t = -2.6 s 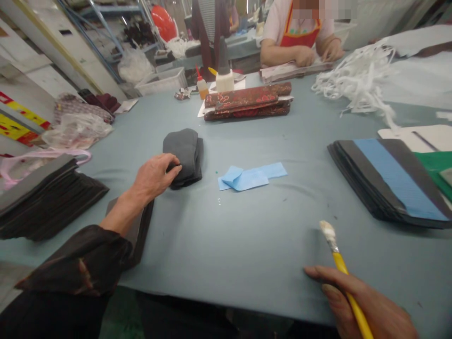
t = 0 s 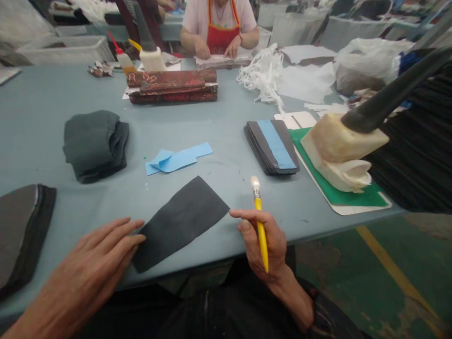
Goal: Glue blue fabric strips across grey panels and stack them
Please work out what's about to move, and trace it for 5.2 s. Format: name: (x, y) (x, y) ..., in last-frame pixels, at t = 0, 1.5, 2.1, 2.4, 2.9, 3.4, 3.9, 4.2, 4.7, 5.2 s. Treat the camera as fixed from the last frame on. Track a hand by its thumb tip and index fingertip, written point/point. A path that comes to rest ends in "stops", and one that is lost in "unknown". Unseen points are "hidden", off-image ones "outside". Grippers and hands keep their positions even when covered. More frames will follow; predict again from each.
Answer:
yellow-handled glue brush: (260, 223) (240, 180) (272, 218) (222, 206) (210, 207) (144, 222) (32, 246) (8, 258) outside outside
dark fabric piece with red underside: (181, 222) (163, 227) (182, 224) (171, 225) (175, 228) (167, 230) stops
left hand: (131, 253)/(146, 241) (143, 256)/(150, 242) (156, 247)/(170, 233) (155, 245)/(169, 231) (146, 250)/(150, 238) outside outside/(6, 265) outside/(6, 266) outside/(0, 268) outside
right hand: (244, 221)/(237, 215) (228, 193)/(226, 180) (252, 216)/(254, 215) (201, 214)/(205, 218) (190, 224)/(202, 210) unknown

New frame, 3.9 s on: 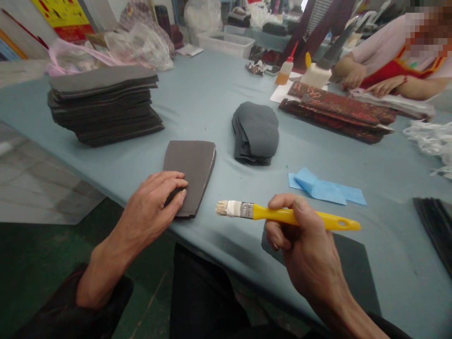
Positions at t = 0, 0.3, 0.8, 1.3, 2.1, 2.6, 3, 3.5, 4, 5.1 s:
yellow-handled glue brush: (286, 216) (255, 207) (231, 196) (230, 184) (241, 152) (239, 136) (235, 143) (238, 147) (241, 146) (224, 203)
left hand: (183, 192)/(187, 186) (180, 191)/(187, 187) (174, 192)/(187, 187) (172, 195)/(185, 188) (182, 197)/(190, 184) (183, 198)/(191, 184) (184, 198)/(191, 184) (184, 196)/(191, 184) (185, 195)/(192, 183) (177, 193)/(189, 182)
right hand: (293, 191)/(268, 209) (253, 184)/(244, 204) (220, 176)/(219, 198) (218, 160)/(221, 188) (236, 135)/(234, 150) (229, 125)/(228, 135) (226, 133)/(224, 146) (227, 134)/(226, 150) (234, 128)/(238, 144) (229, 187)/(232, 197)

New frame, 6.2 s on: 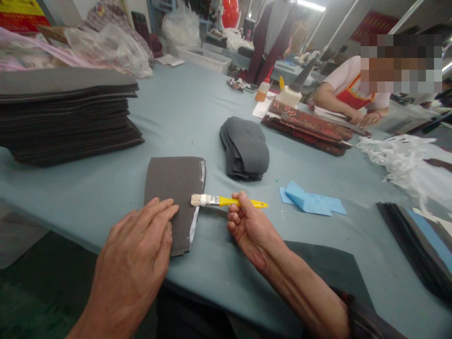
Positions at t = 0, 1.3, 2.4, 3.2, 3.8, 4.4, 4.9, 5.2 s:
yellow-handled glue brush: (229, 202) (231, 175) (169, 227) (164, 161) (181, 126) (444, 282) outside (391, 332)
left hand: (167, 229)/(177, 210) (167, 227)/(179, 208) (211, 223)/(212, 196) (207, 232)/(197, 201) (210, 230)/(197, 197) (186, 225)/(181, 193) (182, 259)/(174, 215) (182, 257)/(171, 221)
right hand: (239, 191)/(234, 194) (237, 168)/(234, 168) (153, 208)/(167, 230) (156, 147)/(163, 167) (172, 104)/(176, 126) unknown

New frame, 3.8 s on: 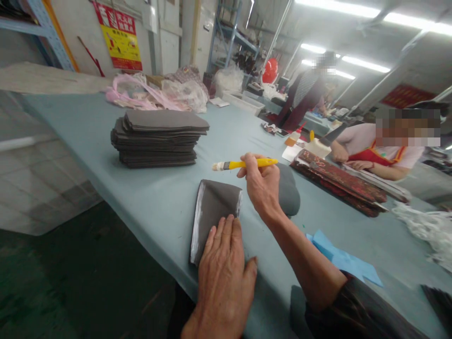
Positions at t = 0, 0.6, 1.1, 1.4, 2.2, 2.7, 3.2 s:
yellow-handled glue brush: (244, 164) outside outside outside outside hidden outside
grey tapered panel: (215, 217) (215, 217) (215, 217) (220, 214) hidden hidden outside
left hand: (242, 255)/(238, 220) (237, 243)/(227, 213) (226, 273)/(216, 231) (231, 270)/(214, 235) unknown
right hand: (246, 151)/(238, 162) outside/(421, 300) outside outside unknown

